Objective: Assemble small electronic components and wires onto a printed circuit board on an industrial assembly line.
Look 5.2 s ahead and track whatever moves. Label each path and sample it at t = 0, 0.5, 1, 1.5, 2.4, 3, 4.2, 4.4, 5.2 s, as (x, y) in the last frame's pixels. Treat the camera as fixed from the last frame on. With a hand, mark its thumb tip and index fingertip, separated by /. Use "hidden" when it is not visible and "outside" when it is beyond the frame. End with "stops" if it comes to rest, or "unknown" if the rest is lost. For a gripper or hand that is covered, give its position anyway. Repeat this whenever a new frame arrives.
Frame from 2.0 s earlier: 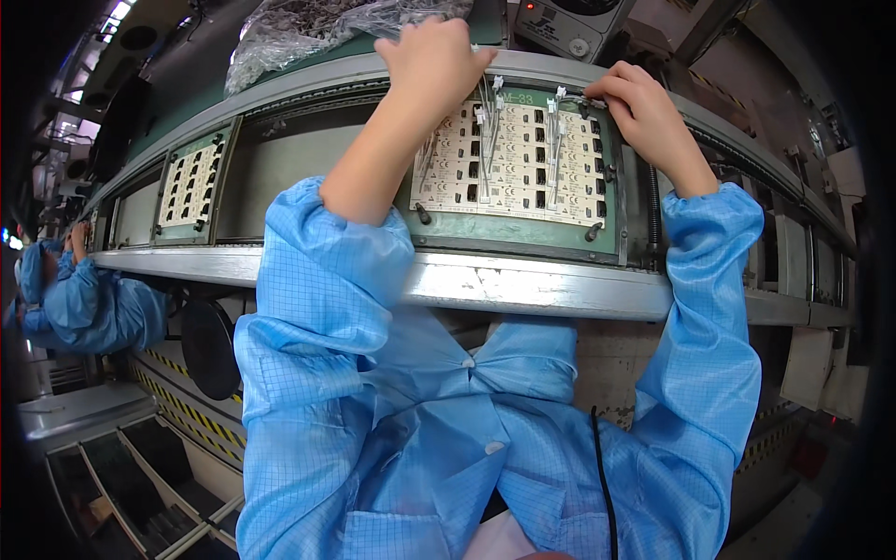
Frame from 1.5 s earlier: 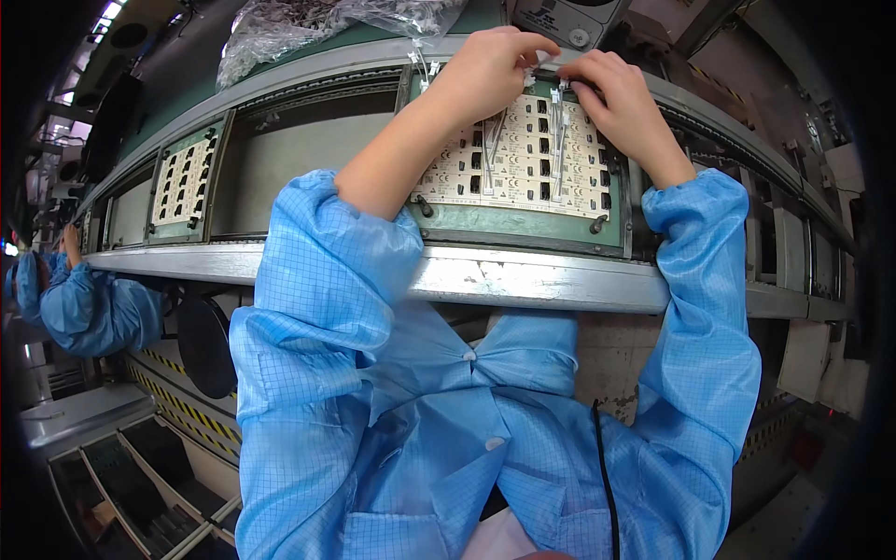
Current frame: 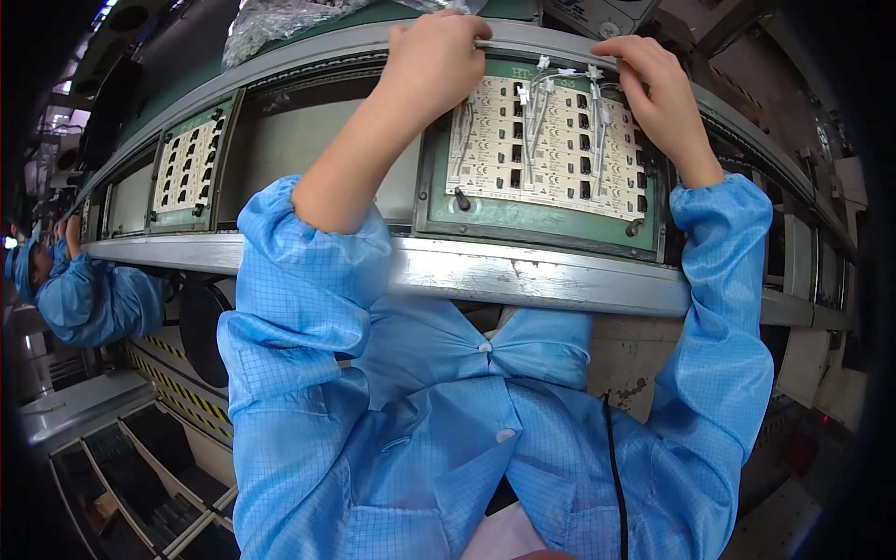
green carrier tray with circuit board panel: (546, 148) (546, 148) (546, 148) (546, 148) (546, 148) (556, 142) (728, 183) (786, 223) (816, 247)
left hand: (475, 50)/(473, 39) (468, 38)/(468, 17) (491, 46)/(507, 31) (494, 50)/(511, 40) (462, 48)/(468, 47) (449, 64)/(453, 53) (402, 37)/(406, 35) (409, 47)/(411, 44) (353, 50)/(361, 45)
right hand: (623, 63)/(599, 50) (585, 44)/(566, 34) (579, 45)/(565, 36) (557, 58)/(546, 43) (612, 36)/(586, 17) (631, 159)/(598, 143) (672, 189)/(712, 119) (757, 225)/(798, 194) (802, 267)/(834, 257)

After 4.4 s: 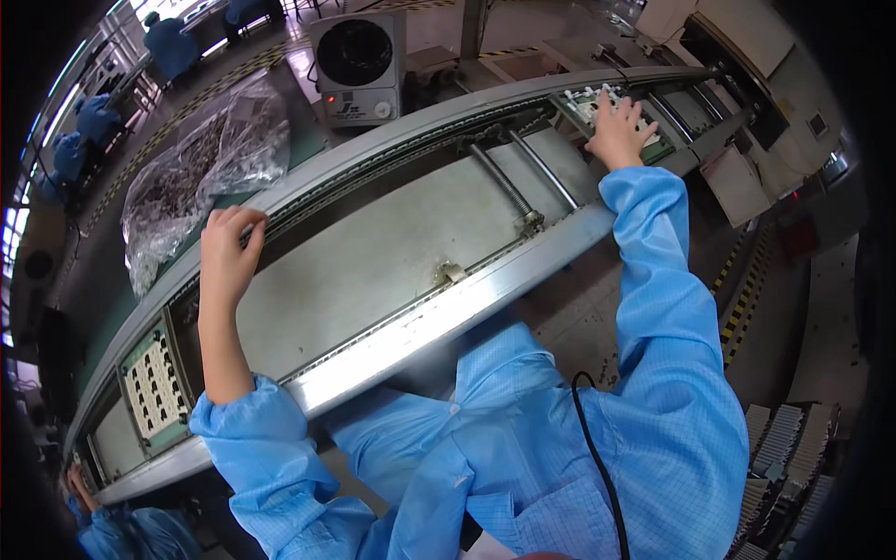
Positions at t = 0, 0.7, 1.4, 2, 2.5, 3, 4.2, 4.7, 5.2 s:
green carrier tray with circuit board panel: (613, 120) (659, 106) (704, 96) hidden hidden (695, 94) stops
green carrier tray with circuit board panel: (154, 388) (154, 388) (154, 388) (154, 388) (154, 388) (237, 333) (259, 319) stops
gray wire with white connector: hidden hidden hidden hidden hidden hidden hidden (208, 233) (205, 261)
left hand: (258, 224)/(258, 220) (223, 246)/(226, 239) (396, 463)/(404, 464) (458, 483)/(455, 474) (288, 457)/(301, 455) (178, 377)/(190, 391) (172, 223)/(178, 214) (135, 262)/(133, 253) (179, 309)/(176, 304)
right hand: (592, 145)/(603, 91) (659, 134)/(676, 97) (642, 69)/(643, 51) (502, 63)/(502, 46) (465, 110)/(448, 96) (355, 137)/(334, 131) (159, 112)/(152, 85) (219, 213)/(213, 202) (234, 275)/(225, 267)

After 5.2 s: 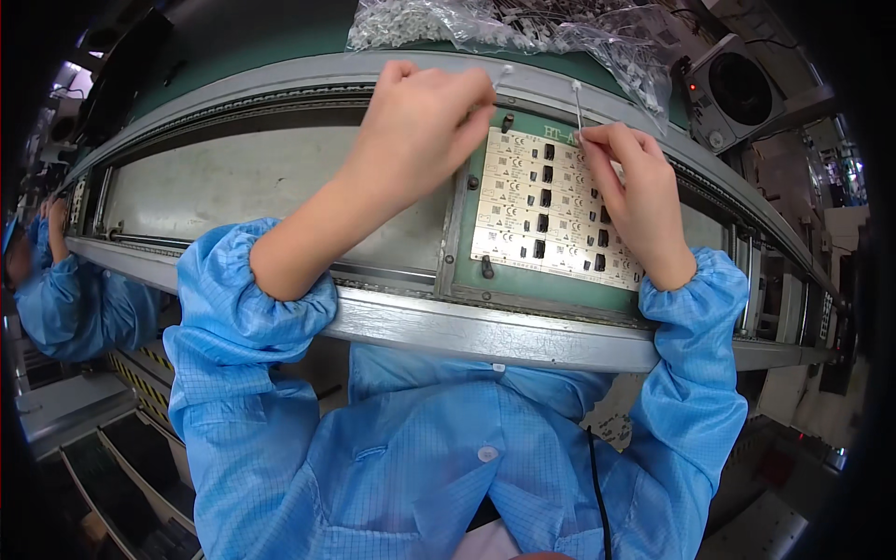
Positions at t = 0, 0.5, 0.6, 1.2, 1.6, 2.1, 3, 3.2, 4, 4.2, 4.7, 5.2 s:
gray wire with white connector: (500, 80) (509, 93) (508, 95) (506, 93) (511, 93) (519, 97) stops
gray wire with white connector: hidden hidden hidden hidden hidden hidden (587, 151) (594, 146) (592, 150) (601, 156) (597, 157) (612, 155)
gray wire with white connector: hidden hidden hidden hidden hidden hidden hidden hidden (506, 136) (509, 136) (511, 107) (539, 114)
left hand: (487, 115)/(487, 105) (483, 143)/(484, 142) (483, 141)/(487, 141) (481, 148)/(485, 145) (478, 157)/(488, 151) (487, 90)/(498, 86) (547, 16)/(544, 9) outside (488, 144)/(498, 133) (498, 146)/(508, 135) (490, 128)/(490, 111) (526, 126)/(522, 107)
right hand: (586, 155)/(583, 137) (578, 164)/(578, 157) (578, 165)/(577, 157) (601, 120)/(586, 104) (528, 13)/(513, 2) outside (602, 210)/(601, 196) (603, 206)/(604, 196) (601, 200)/(613, 188) (605, 201)/(621, 191) (607, 202)/(617, 193) (632, 196)/(629, 178)

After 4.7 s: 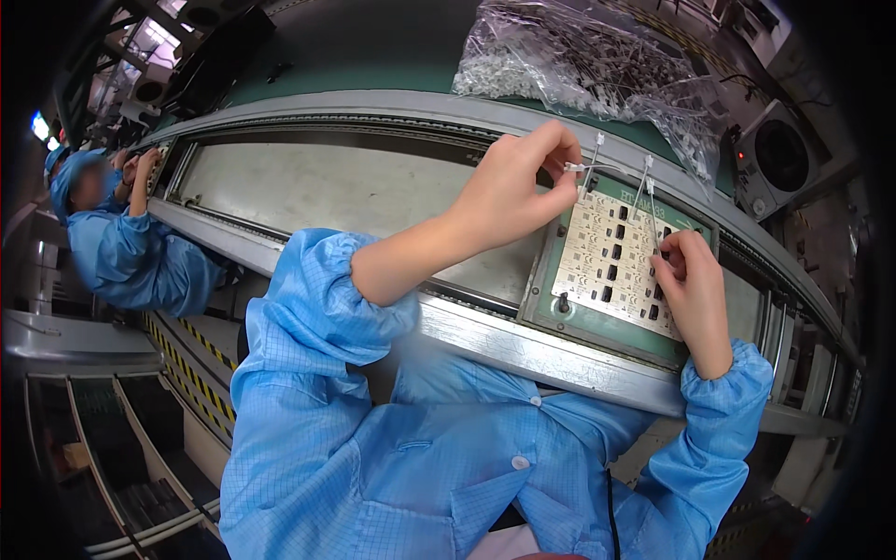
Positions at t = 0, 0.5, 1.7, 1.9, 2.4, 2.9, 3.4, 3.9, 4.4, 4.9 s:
gray wire with white connector: (654, 216) (666, 216) hidden hidden hidden hidden hidden (668, 166) (650, 180) (653, 184)
gray wire with white connector: (589, 167) (611, 174) (597, 172) (599, 173) (596, 167) (597, 168) (570, 144) (541, 120) (546, 151) (551, 154)
left hand: (571, 182)/(572, 168) (600, 184)/(597, 167) (583, 156)/(591, 157) (588, 161)/(599, 159) (603, 172)/(604, 145) (600, 150)/(593, 141) (604, 140)/(590, 130) (531, 178)/(531, 168) (528, 190)/(539, 180) (533, 191)/(538, 186)
right hand: (659, 257)/(668, 249) (681, 253)/(680, 236) (716, 215)/(713, 204) (718, 216)/(712, 209) (719, 213)/(713, 206) (749, 235)/(741, 231) (744, 238)/(730, 231) (679, 183)/(676, 177) (656, 233)/(659, 227) (664, 248)/(658, 234)

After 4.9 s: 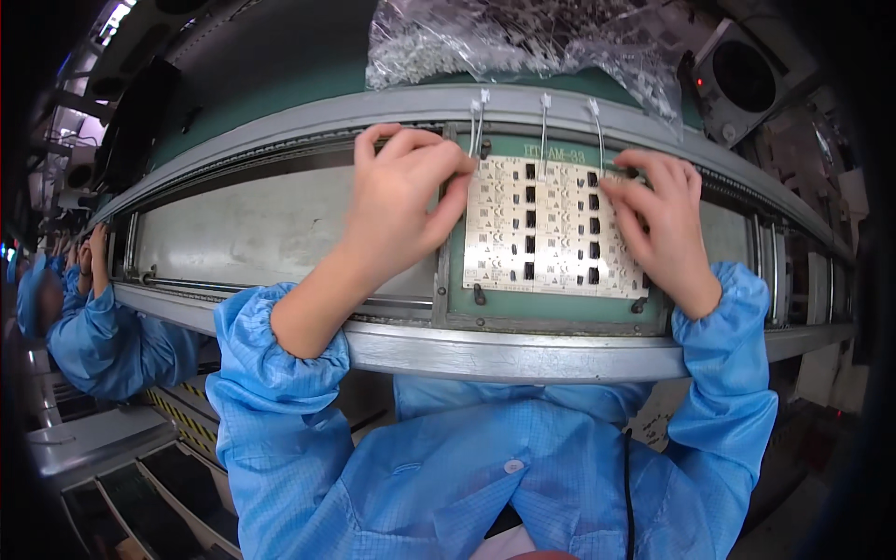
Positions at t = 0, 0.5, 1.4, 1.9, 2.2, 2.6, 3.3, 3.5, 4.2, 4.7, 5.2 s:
gray wire with white connector: (473, 132) (469, 135) (463, 143) (478, 147) stops
gray wire with white connector: hidden hidden hidden (655, 90) (660, 107) (658, 133) (626, 129) (601, 147) (593, 152) (609, 152) (611, 168)
gray wire with white connector: hidden hidden hidden hidden hidden hidden hidden (532, 10) (529, 32) (522, 78) (500, 118)
left hand: (460, 179)/(464, 174) (468, 178)/(467, 172) (454, 197)/(457, 190) (459, 224)/(468, 209) (489, 89)/(496, 78) (525, 21)/(517, 7) outside outside outside (487, 112)/(487, 114) (501, 204)/(504, 193)
right hand: (626, 203)/(616, 189) (575, 34)/(569, 26) (558, 20)/(556, 12) (688, 72)/(674, 67) (705, 138)/(681, 118) (663, 167)/(665, 162) (630, 168)/(636, 164) (607, 190)/(612, 186) (604, 203)/(607, 201) (620, 205)/(620, 199) (640, 244)/(619, 221)

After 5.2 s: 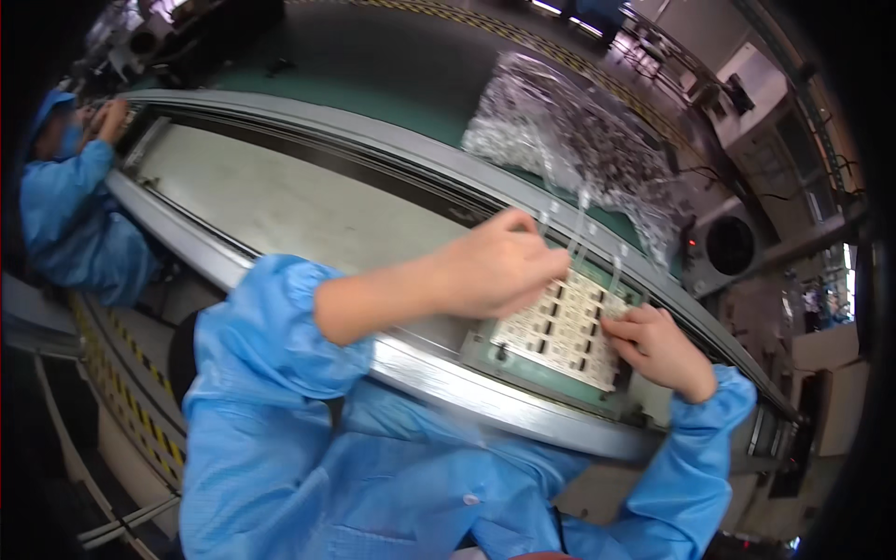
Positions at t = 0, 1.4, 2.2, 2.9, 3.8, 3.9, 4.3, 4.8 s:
gray wire with white connector: (578, 224) hidden (527, 249) (534, 256) stops
gray wire with white connector: hidden hidden (636, 231) (626, 251) (609, 257) (619, 249) (582, 259) (586, 263)
left hand: (542, 283)/(550, 276) (543, 254)/(545, 240) (498, 287)/(508, 284) (498, 293)/(514, 290) (586, 152)/(591, 151) (578, 151)/(584, 151) (606, 115)/(607, 112) (608, 122)/(619, 111)
right hand: (617, 347)/(605, 326) (713, 154)/(716, 138) (648, 265)/(649, 249) (636, 273)/(637, 260) (611, 290)/(611, 280) (623, 282)/(623, 272) (572, 292)/(574, 289) (580, 296)/(581, 294)

